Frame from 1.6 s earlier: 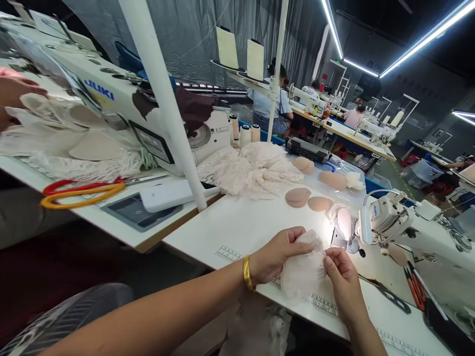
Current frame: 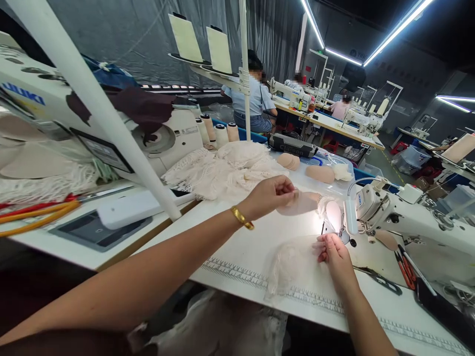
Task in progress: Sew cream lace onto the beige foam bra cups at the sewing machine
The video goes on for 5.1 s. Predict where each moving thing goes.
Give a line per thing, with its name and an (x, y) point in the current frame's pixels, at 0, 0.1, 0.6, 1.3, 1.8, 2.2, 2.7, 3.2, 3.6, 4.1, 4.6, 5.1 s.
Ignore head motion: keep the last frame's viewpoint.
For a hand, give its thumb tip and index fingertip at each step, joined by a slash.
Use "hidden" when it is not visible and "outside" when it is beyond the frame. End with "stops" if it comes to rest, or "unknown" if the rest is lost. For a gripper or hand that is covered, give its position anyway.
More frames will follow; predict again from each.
cream lace piece: (293, 265) (292, 267) (286, 285) (313, 234) (313, 226) (311, 228) (310, 225) (324, 237) (323, 238) (327, 237) (309, 243) (309, 273)
beige foam bra cup: (297, 204) (298, 229) (291, 267) (318, 242) (326, 242) (328, 244) (328, 241) (334, 235) (332, 236) (332, 235) (320, 250) (312, 282)
left hand: (300, 198)/(296, 195) (300, 215)/(295, 213) (314, 281)/(331, 249) (306, 249)/(302, 252) (323, 247)/(314, 250) (324, 251)/(319, 251) (325, 250)/(321, 252) (332, 242)/(328, 243) (334, 241)/(331, 242) (332, 240)/(332, 238) (323, 303)/(321, 298) (299, 244)/(310, 253)
right hand: (327, 235)/(318, 244) (331, 235)/(317, 244) (314, 260)/(311, 264) (330, 248)/(318, 247) (342, 253)/(328, 249) (343, 257)/(330, 258) (342, 257)/(330, 253) (345, 248)/(337, 248) (345, 248)/(338, 247) (348, 251)/(339, 248) (324, 253)/(336, 233) (324, 280)/(341, 254)

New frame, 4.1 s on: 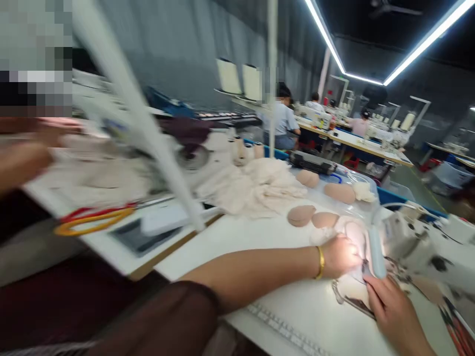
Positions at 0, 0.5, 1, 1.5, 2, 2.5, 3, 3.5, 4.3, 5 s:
cream lace piece: (347, 267) (326, 272) (325, 318) (330, 319) (331, 319) outside (347, 323) (346, 318) (350, 312) (354, 294)
beige foam bra cup: (353, 267) (343, 283) (331, 329) (336, 330) (337, 330) (353, 340) (355, 294) (357, 290) (358, 285) (359, 277)
left hand: (354, 271)/(354, 268) outside (315, 277)/(327, 290) (332, 296)/(339, 295) (338, 298)/(342, 303) (326, 355)/outside (328, 292)/(337, 310) (331, 288)/(341, 305) (333, 284)/(342, 298) (338, 272)/(338, 278)
right hand: (373, 290)/(362, 284) (343, 290)/(358, 264) (344, 334)/(365, 294) (354, 332)/(364, 298) (350, 330)/(364, 299) (367, 315)/(355, 314) (374, 296)/(358, 293) (379, 290)/(364, 283) (377, 290)/(361, 279) (379, 290)/(362, 284)

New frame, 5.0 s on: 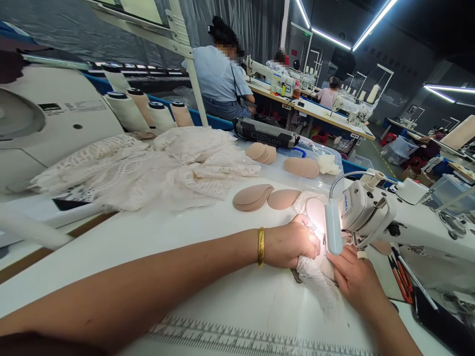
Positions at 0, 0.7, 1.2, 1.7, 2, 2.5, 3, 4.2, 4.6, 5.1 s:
cream lace piece: (315, 273) (314, 269) (322, 263) (321, 261) (316, 258) (315, 271) (317, 264) stops
beige foam bra cup: (321, 255) (317, 252) (320, 249) (320, 249) (318, 252) (317, 267) (318, 258) (321, 251) stops
left hand: (298, 255)/(297, 263) (300, 244)/(300, 255) unknown
right hand: (340, 263)/(325, 260) (332, 274)/(321, 278) (346, 259)/(333, 252) (346, 257)/(334, 247) (326, 269)/(317, 254) (342, 262)/(329, 265) (341, 262)/(324, 252) (344, 251)/(338, 242) (344, 249)/(337, 242) (340, 259)/(332, 259)

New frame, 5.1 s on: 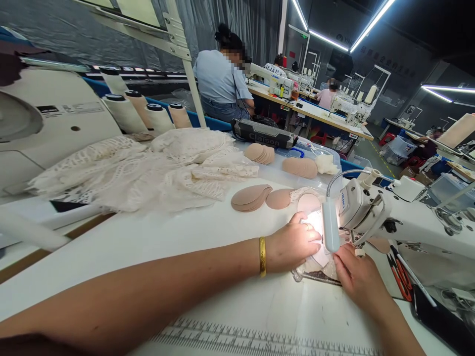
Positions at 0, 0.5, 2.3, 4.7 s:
cream lace piece: (318, 261) (315, 259) (285, 228) hidden
beige foam bra cup: (319, 251) (317, 245) (312, 236) hidden
left hand: (305, 252)/(306, 257) (309, 254)/(305, 260) (321, 253)/(314, 250) (263, 297)/(278, 251)
right hand: (339, 258)/(331, 258) (333, 261)/(325, 266) (333, 256)/(326, 256) (285, 314)/(289, 294)

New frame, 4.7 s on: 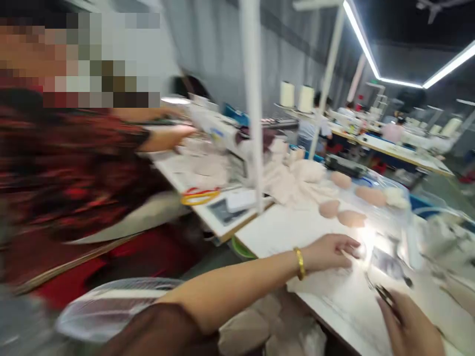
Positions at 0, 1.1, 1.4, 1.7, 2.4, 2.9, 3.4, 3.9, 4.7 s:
black thread snips: (384, 297) outside stops
cream lace piece: hidden (366, 273) (355, 275) (350, 273) (351, 282) (355, 292) (366, 280) (363, 281) (364, 250)
beige foam bra cup: (330, 209) (330, 209) (330, 209) (330, 209) (335, 209) (364, 269) (369, 271) (373, 278) (381, 278)
left hand: (358, 276)/(362, 253) (352, 276)/(355, 286) (359, 252)/(356, 255) (365, 264)/(365, 259) (340, 202)/(342, 208) (362, 250)/(361, 256) (382, 272)/(370, 257) (365, 278)/(362, 281) (376, 282)/(369, 275)
right hand: (371, 298)/(372, 288) (386, 316)/(385, 284) (381, 272)/(372, 273) (381, 269)/(376, 277) (381, 263)/(374, 265) (394, 267)/(381, 264) (404, 278)/(400, 261) (386, 282)/(376, 283) (404, 293)/(385, 287)

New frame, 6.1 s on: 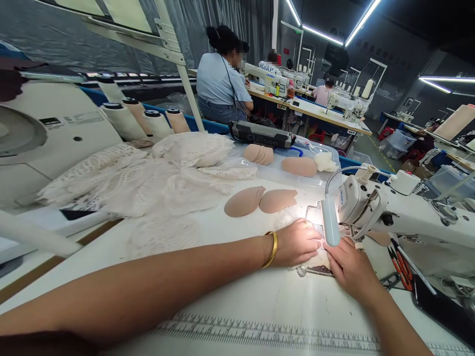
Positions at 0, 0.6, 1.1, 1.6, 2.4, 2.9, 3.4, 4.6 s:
cream lace piece: (303, 237) (304, 235) (304, 229) (272, 252) (275, 292) (293, 289) (325, 339) (310, 283)
beige foam bra cup: (318, 247) (317, 244) (316, 239) (294, 256) (291, 300) (302, 294) (319, 296) (320, 258)
left hand: (317, 252)/(310, 253) (319, 248)/(316, 248) (317, 239)/(314, 239) (303, 355)/(310, 316) (275, 282)/(286, 265) unknown
right hand: (332, 254)/(324, 254) (333, 255)/(323, 253) (333, 252)/(324, 250) (307, 259)/(314, 238) (307, 309)/(325, 268) (306, 307)/(326, 265) (328, 284)/(325, 265) (342, 255)/(327, 255)

